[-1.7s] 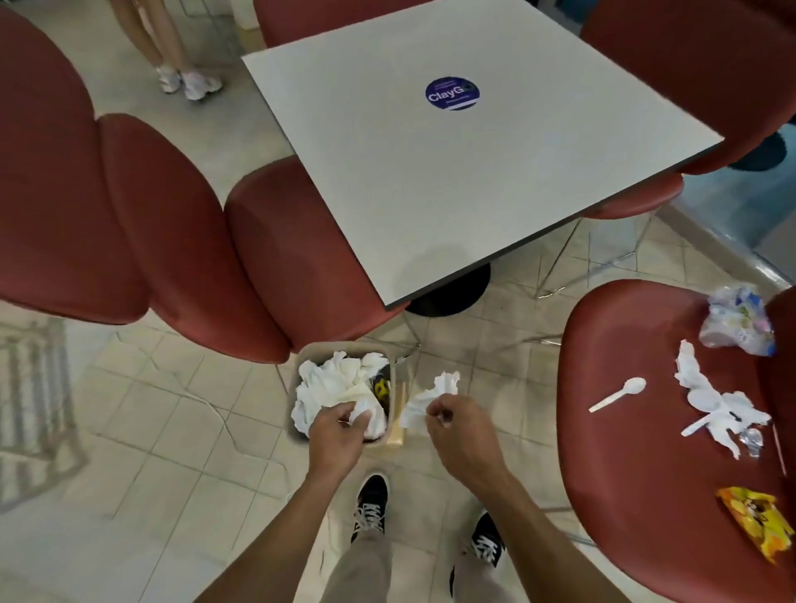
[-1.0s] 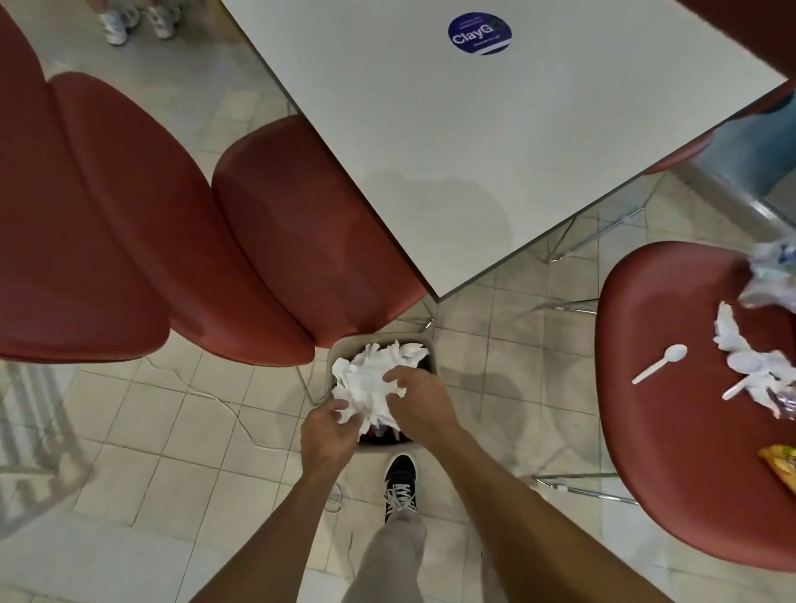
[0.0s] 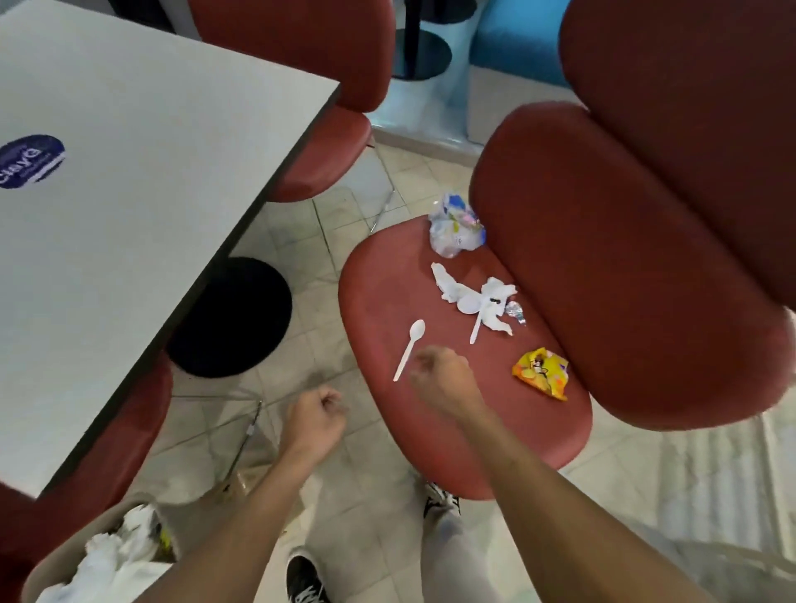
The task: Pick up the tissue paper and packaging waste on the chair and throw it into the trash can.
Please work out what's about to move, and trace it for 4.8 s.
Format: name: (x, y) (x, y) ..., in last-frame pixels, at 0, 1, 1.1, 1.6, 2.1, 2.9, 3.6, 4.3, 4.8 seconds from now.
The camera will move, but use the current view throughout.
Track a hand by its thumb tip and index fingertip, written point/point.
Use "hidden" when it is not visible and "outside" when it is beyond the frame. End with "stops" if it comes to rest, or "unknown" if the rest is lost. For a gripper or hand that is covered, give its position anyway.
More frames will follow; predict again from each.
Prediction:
long twisted white tissue: (448, 283) (463, 288) (464, 289) (467, 256) (417, 311) outside outside hidden hidden
crumpled white tissue: (500, 290) (495, 284) (493, 289) (506, 259) (458, 314) (140, 541) (48, 586) hidden hidden
left hand: (343, 406)/(349, 401) (459, 293)/(463, 280) (460, 289)/(460, 285) (454, 268)/(458, 267) (402, 336)/(398, 316) outside/(70, 600) outside outside/(64, 580) (256, 445)/(240, 417)
right hand: (417, 372)/(408, 366) (500, 294)/(487, 281) (502, 292)/(491, 284) (512, 268)/(508, 257) (453, 320)/(451, 307) (142, 546)/(141, 522) (45, 596)/(44, 568) (136, 562)/(131, 532) (312, 418)/(309, 388)

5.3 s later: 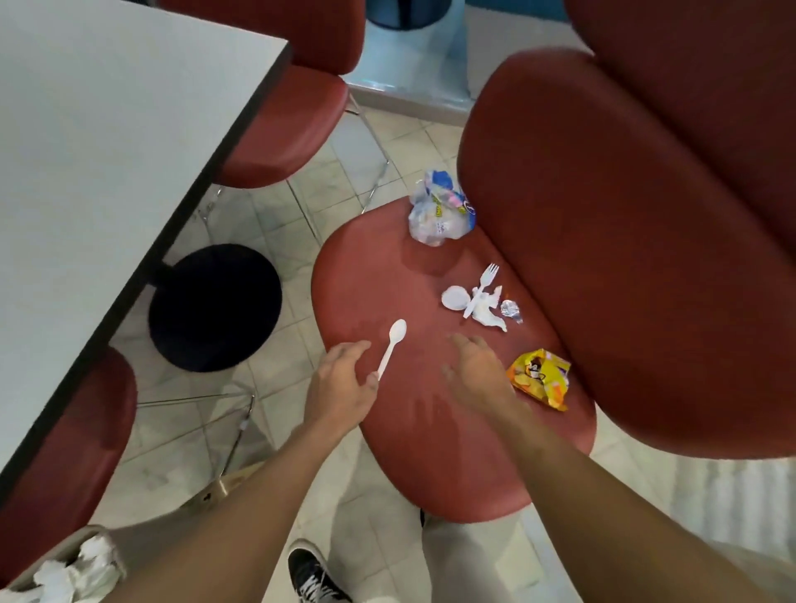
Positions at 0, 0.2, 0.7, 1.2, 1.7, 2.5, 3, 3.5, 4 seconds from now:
small white tissue scrap: (489, 312) (489, 312) (499, 318) (502, 322) (459, 328) (132, 556) outside outside hidden
small orange and silver wrapper: (511, 310) (511, 310) (511, 310) (520, 314) (494, 331) (221, 525) outside outside outside
left hand: (373, 374)/(368, 342) (433, 346)/(431, 317) (488, 319)/(499, 289) (483, 326)/(495, 321) (449, 333)/(459, 330) (112, 591)/(123, 554) outside outside outside
right hand: (445, 366)/(445, 335) (491, 344)/(496, 312) (515, 315)/(523, 296) (527, 320)/(525, 321) (500, 342)/(496, 345) (223, 562)/(221, 548) outside outside outside

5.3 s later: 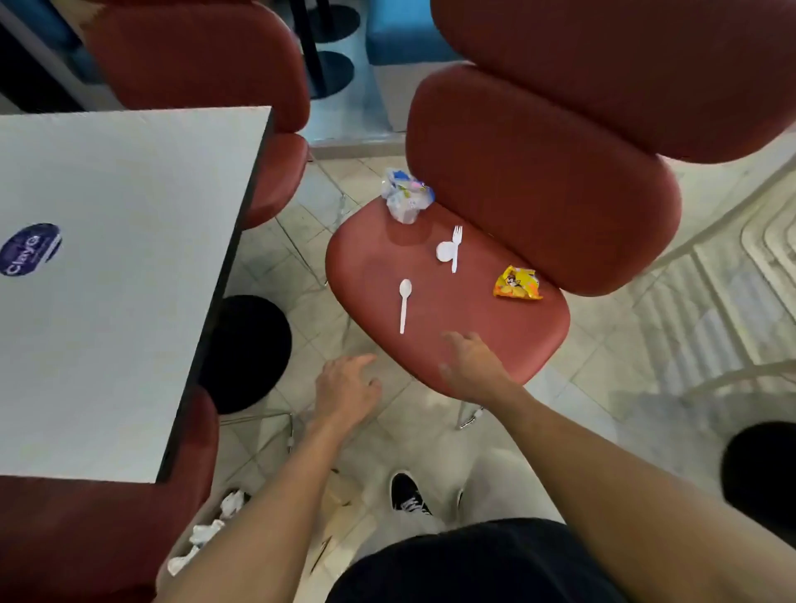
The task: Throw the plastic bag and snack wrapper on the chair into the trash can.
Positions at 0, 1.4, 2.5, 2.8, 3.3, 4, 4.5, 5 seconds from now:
clear plastic bag with blue print: (407, 196) (404, 200) (405, 275) (390, 309) (352, 391) (212, 544) (239, 546) (218, 547)
yellow snack wrapper: (517, 283) (504, 294) (468, 293) (451, 300) (411, 353) (290, 483) (255, 504) (250, 507)
left hand: (376, 379)/(372, 357) (435, 217)/(437, 206) (416, 254)/(416, 240) (395, 288)/(395, 272) (344, 389)/(347, 366) outside/(192, 574) outside/(220, 594) outside/(201, 594)
right hand: (443, 369)/(442, 341) (508, 276)/(502, 254) (487, 259)/(478, 259) (470, 271)/(457, 263) (425, 333)/(413, 323) (275, 473)/(263, 463) (229, 541)/(229, 523) (215, 539)/(214, 514)

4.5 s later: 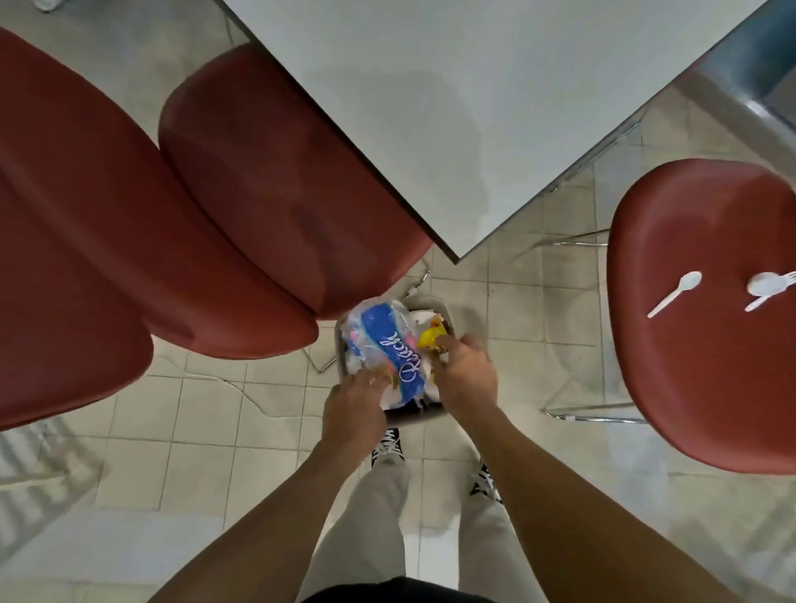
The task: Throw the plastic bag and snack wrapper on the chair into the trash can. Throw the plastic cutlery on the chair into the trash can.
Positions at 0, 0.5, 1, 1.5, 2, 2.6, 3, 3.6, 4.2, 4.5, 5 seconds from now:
white plastic spoon: (675, 293) (675, 293) (675, 293) (675, 293) (675, 293) (675, 293) (675, 293) (678, 288) (669, 297) (680, 306) (739, 328)
white plastic fork: (771, 291) (771, 291) (771, 291) (771, 291) (771, 291) (771, 291) (771, 291) (771, 291) (764, 293) (766, 302) outside
small white plastic cup: (764, 285) (764, 285) (764, 285) (764, 285) (764, 285) (764, 285) (764, 285) (764, 285) (745, 292) (749, 297) (795, 314)
left hand: (373, 416)/(386, 381) (420, 401)/(399, 376) (509, 409)/(494, 380) (715, 400)/(697, 367) (783, 340)/(783, 319) outside (776, 293)/(782, 276) (702, 299)/(693, 267) (685, 297)/(685, 294) (701, 303)/(698, 297) (769, 332)/(765, 324)
right hand: (435, 356)/(436, 340) (456, 353)/(457, 329) (586, 405)/(581, 360) outside outside outside outside (766, 280)/(770, 270) (760, 302)/(750, 295) (755, 301)/(751, 301) outside/(794, 321)

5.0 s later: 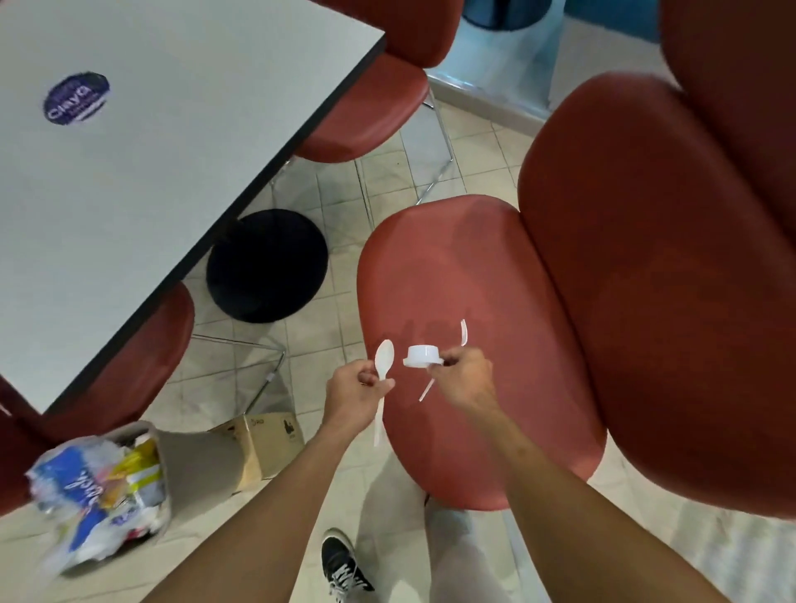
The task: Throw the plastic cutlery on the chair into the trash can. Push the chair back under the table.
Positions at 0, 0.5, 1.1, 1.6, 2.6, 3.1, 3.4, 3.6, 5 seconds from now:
white plastic spoon: (382, 383) (263, 476) (130, 531) (67, 534) (129, 464) (111, 467) stops
white plastic fork: (446, 359) (282, 480) (104, 567) (28, 540) (88, 507) (75, 517) hidden hidden hidden
small white plastic cup: (423, 357) (244, 485) (94, 582) (29, 570) (61, 527) (61, 529) (56, 531) (11, 539) (54, 546)
left hand: (392, 384)/(386, 378) (248, 507)/(210, 508) (91, 599)/(81, 594) (5, 587)/outside (36, 541)/(39, 521) (37, 561)/(31, 526) (34, 557)/(19, 528) outside (387, 519)/(380, 475)
right hand: (434, 367)/(429, 362) (237, 519)/(242, 515) outside outside/(2, 590) (63, 528)/(78, 502) (50, 527)/(72, 501) (47, 537)/(70, 507) (42, 537)/(69, 506) (425, 547)/(453, 473)

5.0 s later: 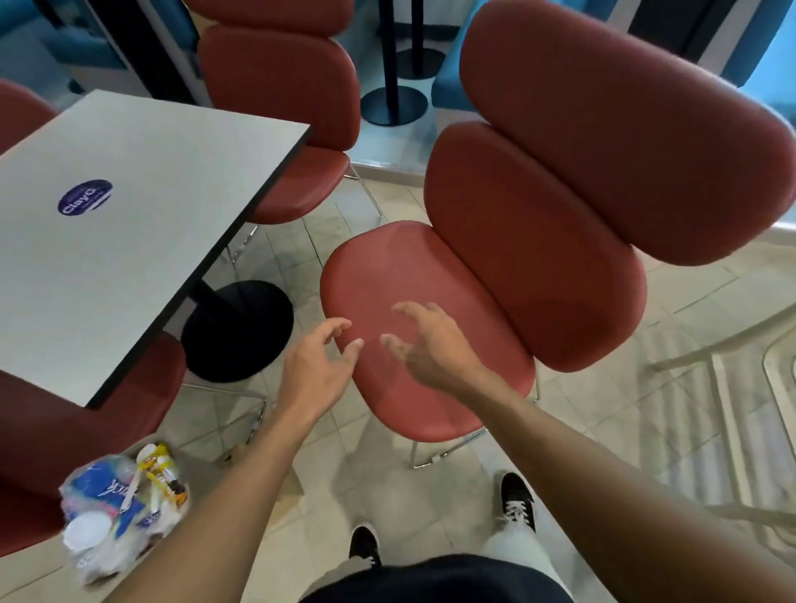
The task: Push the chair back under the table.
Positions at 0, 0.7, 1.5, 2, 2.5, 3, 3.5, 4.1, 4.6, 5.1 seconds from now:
red padded chair: (504, 280) (504, 280) (724, 139) (700, 147) (705, 163) (697, 179) (705, 175) (705, 202) (711, 228) (677, 232)
left hand: (361, 339)/(352, 321) (520, 251)/(503, 231) (777, 146)/(755, 149) (791, 166)/(728, 126) (792, 208)/(748, 164) (795, 190)/(717, 153) (772, 203)/(728, 149) (755, 286)/(722, 230) (795, 239)/(681, 240) (731, 224)/(667, 289)
right hand: (383, 336)/(393, 306) (572, 222)/(556, 194) (795, 63)/(747, 116) (763, 77)/(734, 137) (754, 112)/(729, 171) (742, 113)/(707, 159) (728, 117)/(702, 167) (710, 187)/(694, 234) (720, 196)/(673, 232) (643, 155)/(680, 174)

